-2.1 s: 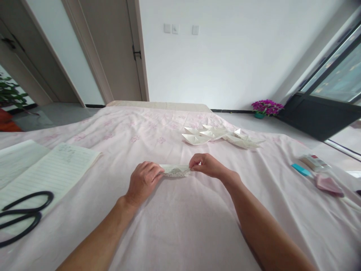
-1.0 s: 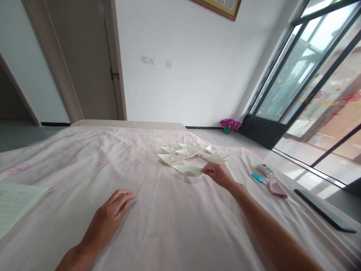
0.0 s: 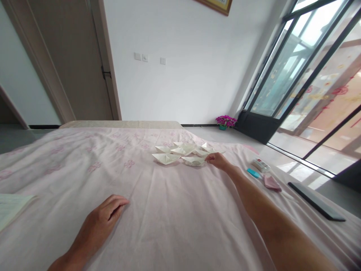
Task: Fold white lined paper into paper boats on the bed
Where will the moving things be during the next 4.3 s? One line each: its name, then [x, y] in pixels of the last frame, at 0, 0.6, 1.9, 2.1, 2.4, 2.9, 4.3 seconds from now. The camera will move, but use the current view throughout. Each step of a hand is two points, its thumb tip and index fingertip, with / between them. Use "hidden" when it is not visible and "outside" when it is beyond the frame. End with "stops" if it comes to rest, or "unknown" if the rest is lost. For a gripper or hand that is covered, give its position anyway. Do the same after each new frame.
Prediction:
folded paper boat: [195, 162] [200, 165] [160, 200] [160, 199] [160, 198] [161, 193] [162, 195]
left hand: [125, 207]/[128, 206] [124, 207]/[129, 205] [152, 194]/[150, 203] [151, 195]/[150, 202] [151, 196]/[150, 201] [152, 192]/[153, 191] [156, 202]/[157, 203]
right hand: [209, 162]/[206, 161] [212, 168]/[211, 168] [169, 197]/[166, 202] [170, 196]/[166, 202] [170, 198]/[166, 202] [173, 196]/[170, 198] [165, 191]/[163, 184]

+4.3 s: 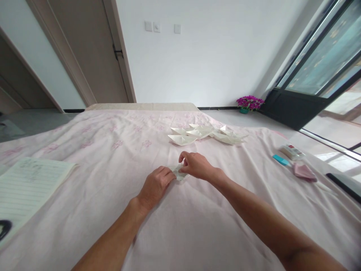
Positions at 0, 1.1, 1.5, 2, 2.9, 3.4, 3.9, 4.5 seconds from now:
folded paper boat: [179, 173] [181, 171] [182, 173] [192, 166] [214, 145] [209, 143] stops
left hand: [174, 179]/[176, 180] [173, 177]/[174, 178] [173, 178]/[172, 178] [165, 173]/[171, 168] [166, 174]/[171, 174] stops
right hand: [183, 170]/[180, 164] [192, 172]/[190, 171] [194, 173]/[195, 175] [210, 167]/[208, 169] [232, 149]/[226, 148] [223, 147]/[218, 146] [224, 147]/[217, 144] [227, 144]/[219, 140]

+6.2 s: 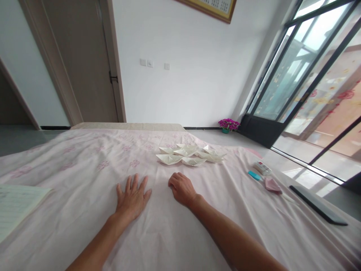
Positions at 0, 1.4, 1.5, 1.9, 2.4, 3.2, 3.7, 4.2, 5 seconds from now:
white lined notebook: [17, 205] [17, 205] [17, 205] outside outside [44, 214] [21, 240] [45, 219] [86, 197]
left hand: [149, 191]/[146, 178] [44, 201]/[48, 187] [17, 213]/[14, 203] outside unknown
right hand: [174, 186]/[171, 187] [175, 182]/[172, 184] [175, 182]/[172, 184] [174, 182]/[172, 184] [174, 182]/[172, 184] [170, 184]/[167, 182] [142, 197]/[130, 193] [154, 191]/[145, 187] [149, 189]/[150, 197]

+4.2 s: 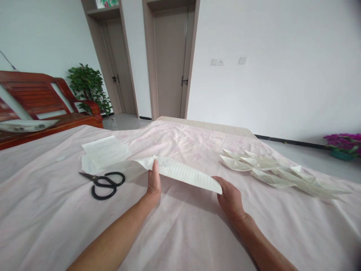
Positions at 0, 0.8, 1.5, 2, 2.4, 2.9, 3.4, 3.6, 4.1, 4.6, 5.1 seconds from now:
white lined notebook: [166, 170] [186, 168] [189, 175] stops
left hand: [155, 161]/[159, 156] [169, 159]/[170, 151] [201, 198]/[200, 184] [197, 189]/[198, 190] [200, 190]/[197, 189] [200, 189]/[198, 191] [198, 189]/[196, 192] [198, 189]/[195, 191] [201, 193]/[198, 191] [199, 191]/[197, 192] [199, 195]/[197, 193]
right hand: [220, 189]/[211, 181] [218, 184]/[217, 192] [205, 186]/[204, 191] [202, 188]/[203, 192] stops

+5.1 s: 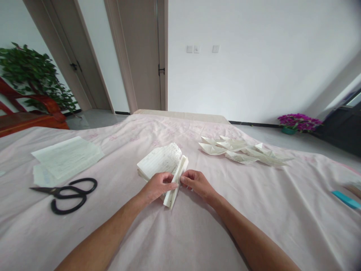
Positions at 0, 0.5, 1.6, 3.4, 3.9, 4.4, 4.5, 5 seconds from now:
white lined notebook: [164, 168] [165, 168] [165, 168] [160, 162] [159, 165] [159, 171] [161, 171] [162, 172]
left hand: [179, 185]/[178, 182] [179, 184]/[178, 182] [174, 183]/[176, 184] [125, 152]/[124, 150] unknown
right hand: [181, 177]/[183, 183] [181, 181]/[183, 183] [182, 181]/[183, 183] [197, 167]/[197, 166] [204, 165]/[203, 165] stops

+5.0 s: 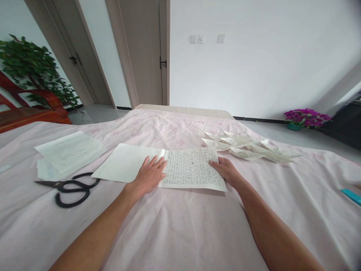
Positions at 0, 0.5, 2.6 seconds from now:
left hand: [165, 174]/[168, 163] [159, 171]/[160, 159] [121, 154]/[118, 156]

